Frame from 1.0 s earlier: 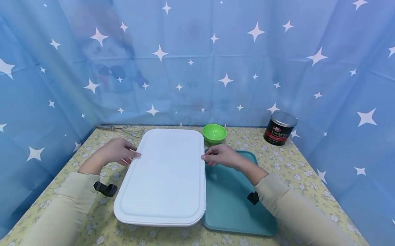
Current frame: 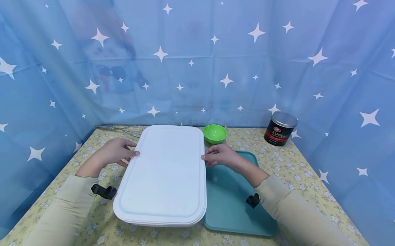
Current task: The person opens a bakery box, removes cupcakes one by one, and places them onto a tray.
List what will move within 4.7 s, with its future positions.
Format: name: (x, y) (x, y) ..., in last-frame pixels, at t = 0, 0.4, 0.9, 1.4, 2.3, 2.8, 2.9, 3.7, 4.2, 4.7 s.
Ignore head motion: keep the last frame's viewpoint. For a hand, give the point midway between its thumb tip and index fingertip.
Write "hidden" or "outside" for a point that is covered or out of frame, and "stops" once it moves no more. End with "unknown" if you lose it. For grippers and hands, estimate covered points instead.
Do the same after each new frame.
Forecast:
white box lid: (164, 172) (163, 167) (158, 165) (135, 158) (92, 154) (95, 163) (95, 169) (97, 174) (88, 177) (88, 177)
left hand: (143, 150) (141, 147) (137, 144) (114, 137) (72, 133) (77, 148) (78, 154) (77, 161) (83, 148) (102, 140)
right hand: (208, 158) (206, 155) (202, 152) (183, 144) (142, 142) (139, 149) (138, 149) (147, 140) (151, 138) (161, 137)

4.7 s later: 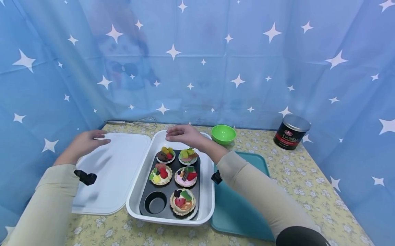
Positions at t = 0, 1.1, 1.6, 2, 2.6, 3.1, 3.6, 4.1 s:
cream cupcake with strawberry, dark berry and orange topping: (183, 202) (183, 202) (183, 202) (183, 204) (181, 205) (193, 178) (220, 148) (226, 148)
left hand: (113, 136) (160, 137) (159, 139) stops
right hand: (171, 136) (189, 195) (188, 202) (186, 204) (185, 204) (199, 178) (225, 149) (231, 147)

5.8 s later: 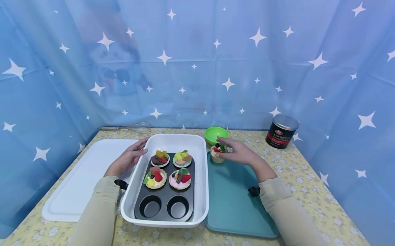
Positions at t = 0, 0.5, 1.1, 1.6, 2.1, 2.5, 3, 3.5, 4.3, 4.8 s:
chocolate cupcake with fruit: (160, 159) (160, 159) (160, 159) (160, 159) (160, 159) (159, 159) (159, 155) (162, 148) (177, 141) (190, 140)
right hand: (221, 147) (196, 149) (165, 160) (166, 160) (164, 160) (164, 160) (163, 156) (167, 149) (182, 140) (195, 139)

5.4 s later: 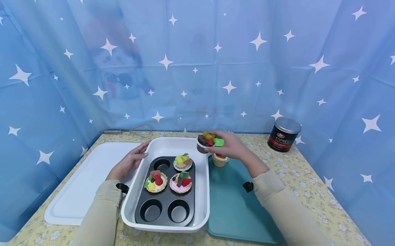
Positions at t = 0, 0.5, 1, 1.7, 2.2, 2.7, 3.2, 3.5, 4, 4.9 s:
chocolate cupcake with fruit: (207, 142) (220, 142) (234, 143) (241, 156) stops
right hand: (211, 141) (224, 140) (239, 142) (246, 155) (247, 157) (248, 157) (247, 153) (247, 151) (247, 150) (236, 144)

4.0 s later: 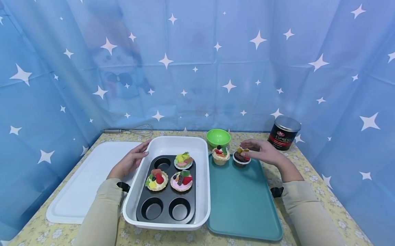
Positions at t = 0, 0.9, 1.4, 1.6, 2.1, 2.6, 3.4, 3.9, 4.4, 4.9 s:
right hand: (247, 149) (236, 143) (213, 142) (201, 147) (188, 156) (185, 160) (185, 161) (185, 163) (184, 158) (185, 155)

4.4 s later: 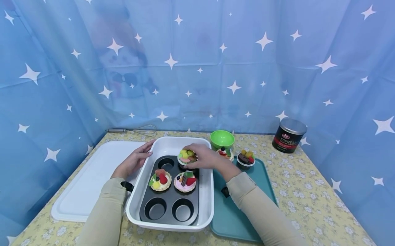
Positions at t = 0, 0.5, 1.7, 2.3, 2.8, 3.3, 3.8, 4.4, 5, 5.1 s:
pale green cupcake with yellow fruit: (188, 158) (189, 156) (205, 150) (222, 160) (227, 162) (226, 170) stops
right hand: (188, 159) (189, 156) (205, 151) (221, 160) (229, 164) (227, 172) stops

